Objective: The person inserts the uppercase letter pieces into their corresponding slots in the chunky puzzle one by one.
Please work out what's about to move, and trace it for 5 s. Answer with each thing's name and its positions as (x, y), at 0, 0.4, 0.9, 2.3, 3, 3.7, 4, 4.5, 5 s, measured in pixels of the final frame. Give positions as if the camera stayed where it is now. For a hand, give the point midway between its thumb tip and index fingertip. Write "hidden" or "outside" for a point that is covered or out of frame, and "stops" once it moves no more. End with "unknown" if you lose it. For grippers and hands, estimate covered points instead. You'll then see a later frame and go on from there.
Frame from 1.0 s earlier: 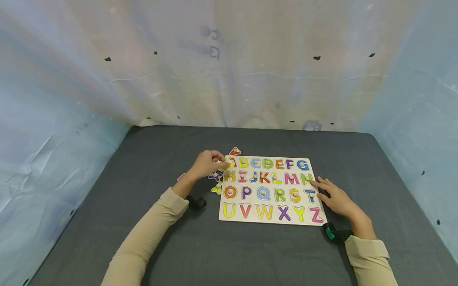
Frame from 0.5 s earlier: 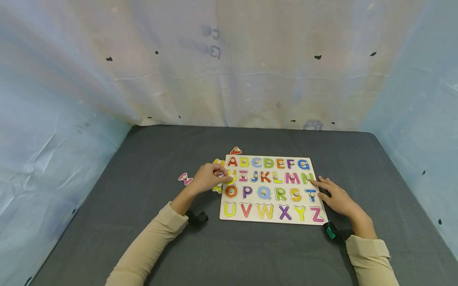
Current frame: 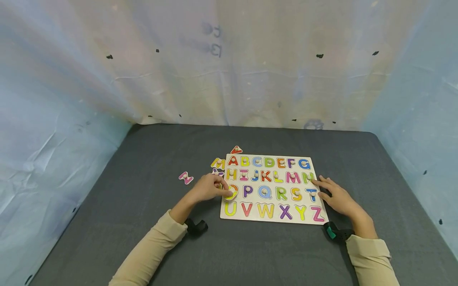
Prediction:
yellow letter U piece: (230, 194) (229, 204) (229, 206) stops
left hand: (227, 195) (225, 204) (225, 206) (226, 211) (226, 210) (223, 185) (223, 173) (226, 159) (230, 152)

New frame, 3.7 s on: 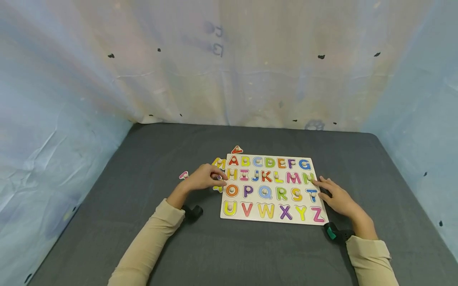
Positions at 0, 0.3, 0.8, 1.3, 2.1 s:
left hand: (224, 184) (224, 173) (226, 158) (230, 151) (235, 149)

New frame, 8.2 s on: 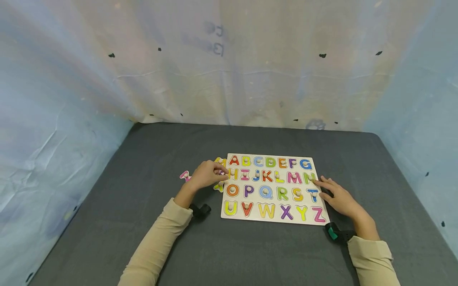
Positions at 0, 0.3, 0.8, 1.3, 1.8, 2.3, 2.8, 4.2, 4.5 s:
yellow-orange letter W piece: (220, 162) (220, 162) (220, 164) (217, 163) (205, 162) (206, 165) (211, 163) (244, 177) (258, 187)
left hand: (225, 176) (215, 165) (220, 162) (214, 160) (201, 162) (200, 165) (205, 164) (242, 180) (254, 189)

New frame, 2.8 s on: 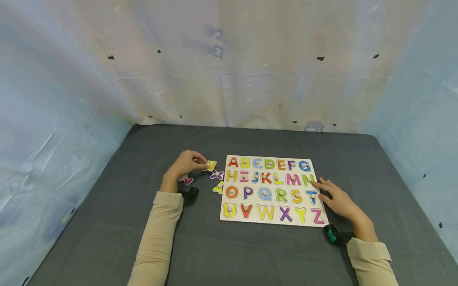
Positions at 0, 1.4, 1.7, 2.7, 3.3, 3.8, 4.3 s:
yellow-orange letter W piece: (210, 165) (243, 178) (257, 189) (267, 211) stops
left hand: (204, 166) (242, 182) (253, 191) (266, 213) (263, 216) (263, 214) (250, 191)

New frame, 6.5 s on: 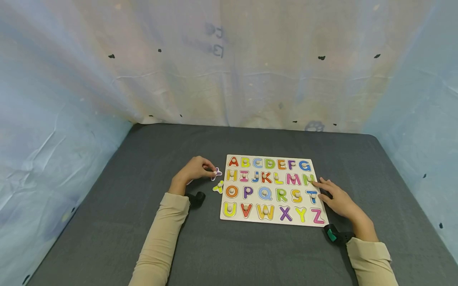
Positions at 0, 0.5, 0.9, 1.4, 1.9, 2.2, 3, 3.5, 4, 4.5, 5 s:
purple letter X piece: (216, 174) (221, 172) (232, 174) (244, 177) (255, 184) (267, 191) (284, 209) (286, 214) stops
left hand: (213, 175) (218, 172) (228, 174) (242, 178) (253, 184) (264, 192) (283, 209) (285, 213) stops

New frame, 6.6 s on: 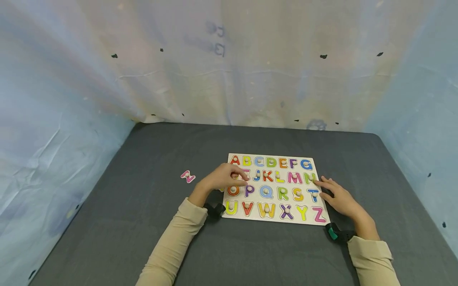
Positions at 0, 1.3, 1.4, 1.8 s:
left hand: (244, 184) (221, 184) stops

